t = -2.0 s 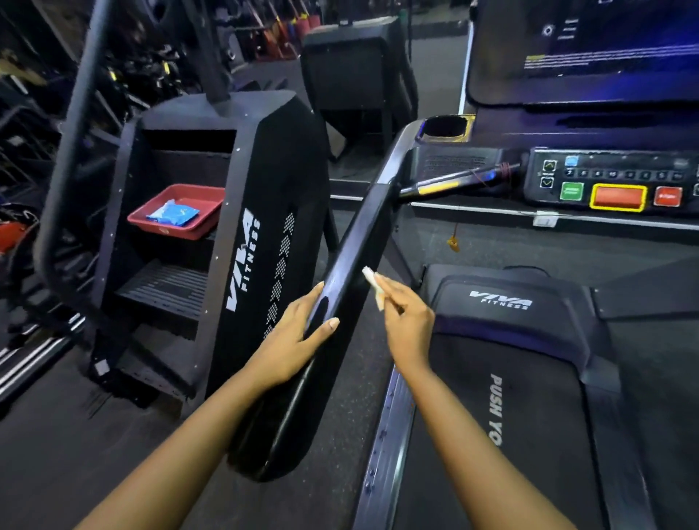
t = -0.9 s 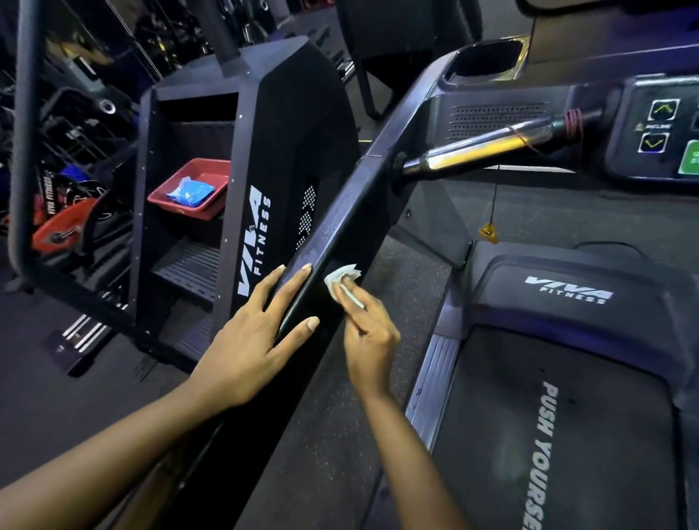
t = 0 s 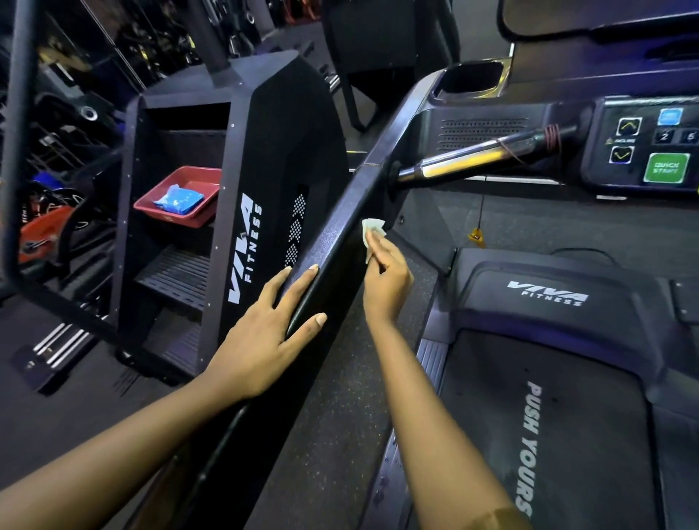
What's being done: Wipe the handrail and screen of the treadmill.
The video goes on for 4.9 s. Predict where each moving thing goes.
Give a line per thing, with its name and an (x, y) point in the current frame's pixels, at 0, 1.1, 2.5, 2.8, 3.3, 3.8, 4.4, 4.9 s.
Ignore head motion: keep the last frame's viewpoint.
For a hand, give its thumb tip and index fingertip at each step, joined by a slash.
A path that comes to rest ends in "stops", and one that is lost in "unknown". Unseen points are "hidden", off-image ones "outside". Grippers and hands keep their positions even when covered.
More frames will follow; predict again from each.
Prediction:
white cleaning wipe: (372, 233) (306, 339) (271, 429) (304, 381) (213, 500) (259, 482) outside (168, 496)
left hand: (322, 321)/(318, 263) (283, 372)/(279, 308) (188, 497)/(208, 417) (169, 523)/(198, 439) outside/(195, 449) (169, 516)/(201, 428) (128, 524)/(168, 447) outside/(159, 468)
right hand: (376, 256)/(374, 235) (299, 373)/(300, 344) (262, 467)/(267, 434) (308, 412)/(306, 377) outside/(206, 505) (253, 517)/(258, 480) outside outside/(169, 500)

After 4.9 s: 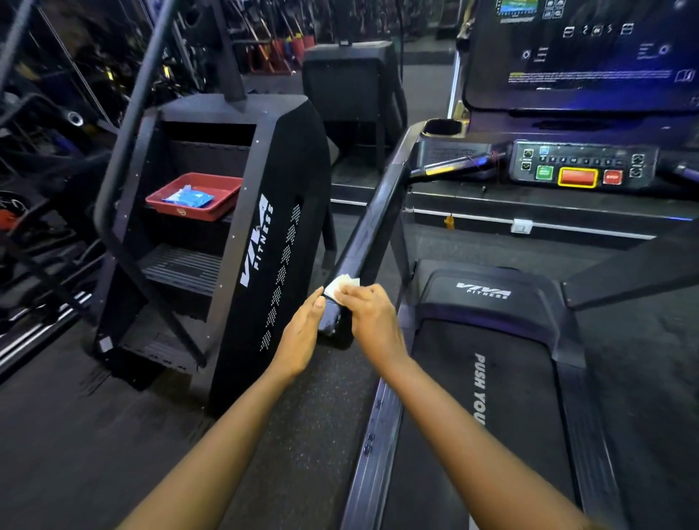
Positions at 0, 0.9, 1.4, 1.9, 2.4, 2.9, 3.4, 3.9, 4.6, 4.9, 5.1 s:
white cleaning wipe: (341, 287) (347, 333) (356, 320) (371, 339) (478, 377) outside outside outside outside outside outside
left hand: (323, 294)/(324, 285) (337, 306)/(339, 284) (337, 307)/(337, 284) (325, 333)/(320, 300) (416, 375)/(424, 337) (698, 413)/(691, 367) outside outside outside outside outside
right hand: (348, 308)/(337, 293) (346, 353)/(351, 331) (353, 337)/(356, 317) (385, 363)/(374, 337) (504, 403)/(490, 370) outside outside outside outside outside outside

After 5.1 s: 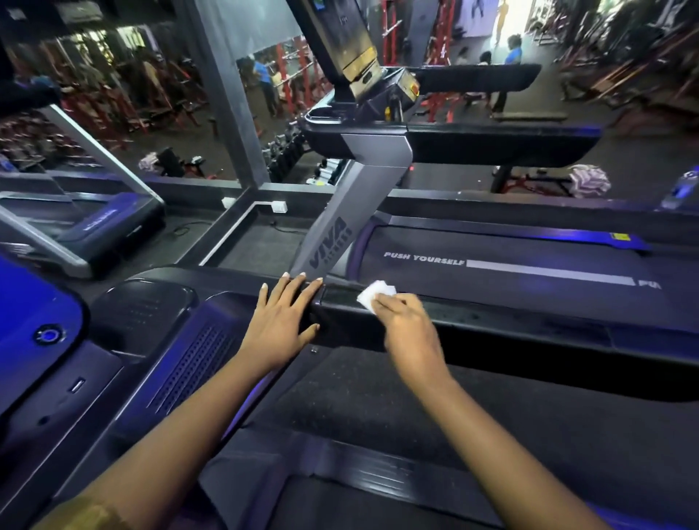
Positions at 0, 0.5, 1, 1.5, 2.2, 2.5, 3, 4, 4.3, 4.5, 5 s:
white cleaning wipe: (376, 294) (356, 289) (486, 313) (515, 312) (415, 298) (390, 302) (591, 321) (666, 329) (676, 330) outside (660, 388)
left hand: (318, 320)/(315, 271) (319, 317)/(317, 270) (369, 355)/(381, 298) (374, 344)/(385, 288) (327, 341)/(334, 285) (333, 346)/(340, 286) (450, 352)/(473, 300) (544, 373)/(578, 322) (545, 375)/(573, 323) stops
right hand: (384, 315)/(368, 301) (375, 306)/(366, 295) (489, 339)/(478, 313) (514, 337)/(504, 314) (429, 337)/(412, 312) (413, 324)/(392, 295) (607, 356)/(591, 311) (684, 373)/(663, 326) (694, 366)/(670, 327) outside (623, 406)/(659, 385)

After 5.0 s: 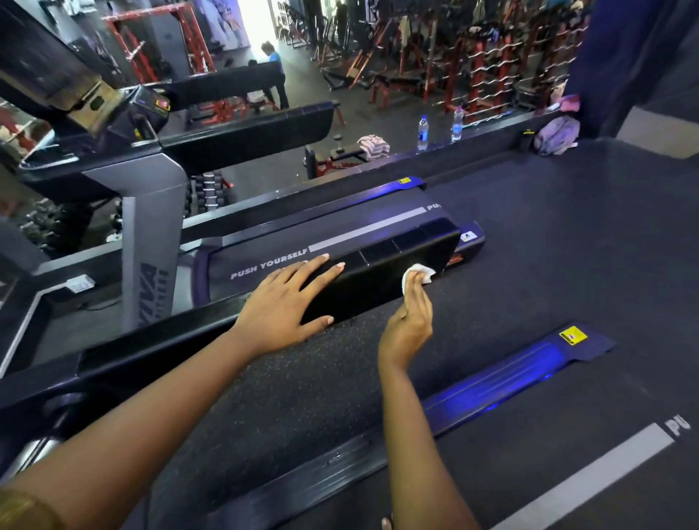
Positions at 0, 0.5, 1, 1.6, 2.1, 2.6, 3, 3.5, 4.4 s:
white cleaning wipe: (417, 275) (415, 258) (390, 257) (362, 296) (331, 309) (292, 317) (278, 316) (272, 352) (195, 337)
left hand: (333, 315)/(337, 260) (332, 315)/(336, 260) (326, 319)/(335, 261) (249, 341)/(261, 284) (250, 339)/(262, 283) (251, 338)/(264, 283) (239, 342)/(250, 287) (195, 363)/(202, 306) (161, 390)/(148, 319)
right hand: (405, 302)/(415, 274) (405, 282)/(404, 261) (393, 280)/(387, 259) (360, 315)/(356, 298) (331, 329)/(322, 309) (305, 331)/(284, 314) (293, 327)/(274, 314) (293, 367)/(263, 350) (213, 352)/(187, 337)

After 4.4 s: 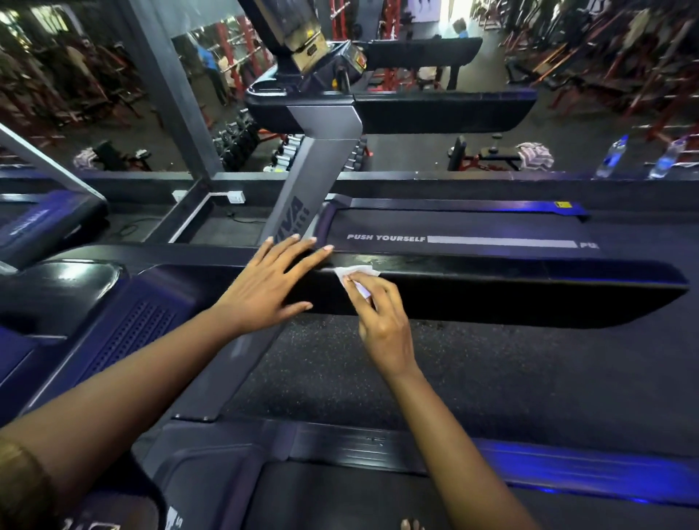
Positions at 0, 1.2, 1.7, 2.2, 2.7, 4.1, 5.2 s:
white cleaning wipe: (356, 276) (283, 278) (315, 292) (396, 243) (392, 257) (592, 259) (691, 288)
left hand: (309, 307)/(326, 245) (254, 310)/(275, 250) (260, 309)/(278, 248) (345, 298)/(355, 242) (355, 317)/(369, 253) (557, 317)/(573, 259) (647, 297)/(642, 260)
right hand: (366, 296)/(349, 274) (291, 291)/(284, 282) (336, 313)/(318, 292) (401, 269)/(388, 237) (404, 313)/(390, 277) (610, 316)/(591, 274) (689, 307)/outside

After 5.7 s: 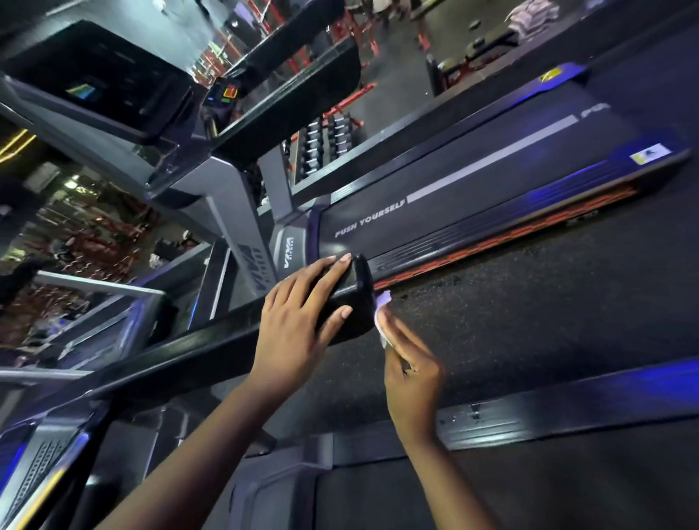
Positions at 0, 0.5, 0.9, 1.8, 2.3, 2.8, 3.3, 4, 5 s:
white cleaning wipe: (381, 314) (380, 289) (379, 278) outside hidden hidden hidden hidden outside
left hand: (347, 299)/(340, 253) (348, 300)/(340, 254) (346, 300)/(338, 254) (517, 374)/(517, 302) unknown
right hand: (390, 332)/(389, 305) (381, 313)/(383, 279) (380, 306)/(379, 271) outside unknown

